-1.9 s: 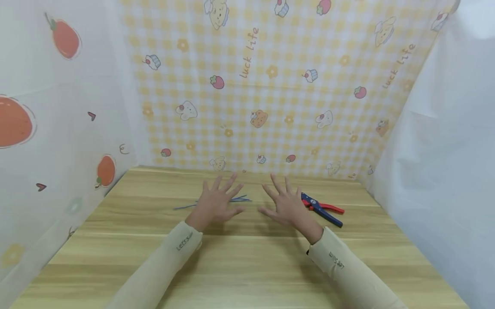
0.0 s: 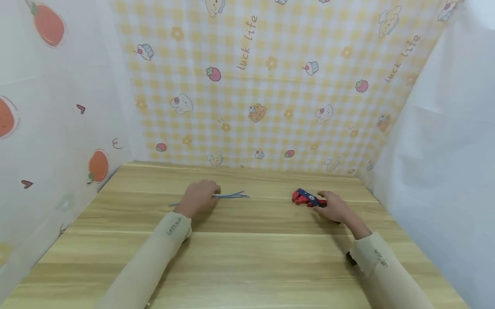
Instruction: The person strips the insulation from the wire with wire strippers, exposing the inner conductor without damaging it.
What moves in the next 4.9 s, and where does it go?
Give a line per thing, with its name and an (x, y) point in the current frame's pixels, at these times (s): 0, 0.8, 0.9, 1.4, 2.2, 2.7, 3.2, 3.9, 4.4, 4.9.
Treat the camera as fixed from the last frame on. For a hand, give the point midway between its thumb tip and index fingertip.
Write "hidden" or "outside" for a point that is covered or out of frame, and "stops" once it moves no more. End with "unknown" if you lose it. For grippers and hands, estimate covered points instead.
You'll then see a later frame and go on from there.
red and blue wire stripper: (312, 199) (311, 202) (312, 203) (312, 205) (309, 203) (305, 202) (299, 200) (295, 198) (298, 198) (306, 197)
thin blue wire: (219, 197) (219, 200) (219, 200) (222, 200) (226, 202) (231, 203) stops
left hand: (215, 198) (212, 201) (212, 201) (214, 202) (219, 206) stops
right hand: (314, 201) (318, 211) (318, 212) (316, 214) (313, 212) (308, 210) (301, 208) (296, 207) (293, 207) (291, 206)

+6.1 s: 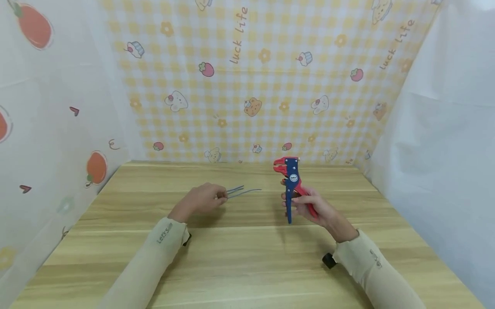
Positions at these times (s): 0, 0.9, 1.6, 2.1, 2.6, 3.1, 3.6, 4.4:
red and blue wire stripper: (293, 182) (291, 186) (285, 190) (284, 190) stops
left hand: (223, 202) (224, 196) (226, 192) stops
right hand: (285, 191) (282, 201) (278, 201) (276, 203) (274, 205) stops

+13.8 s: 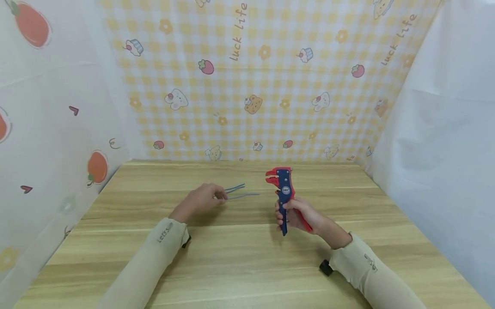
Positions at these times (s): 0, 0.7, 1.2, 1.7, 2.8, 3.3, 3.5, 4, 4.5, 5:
thin blue wire: (227, 192) (227, 192) (227, 192) (227, 192) (227, 192) (218, 194) (218, 194) (216, 196) stops
left hand: (222, 202) (222, 204) (222, 206) (221, 207) (217, 197) (215, 197) (213, 197) stops

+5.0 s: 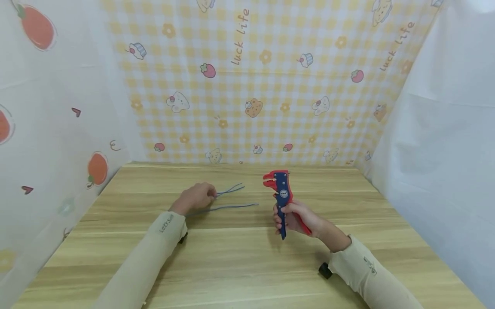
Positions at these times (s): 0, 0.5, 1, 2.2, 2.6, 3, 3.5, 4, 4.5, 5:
thin blue wire: (217, 197) (219, 195) (224, 195) (233, 196) stops
left hand: (211, 199) (214, 199) (219, 199) (227, 199) stops

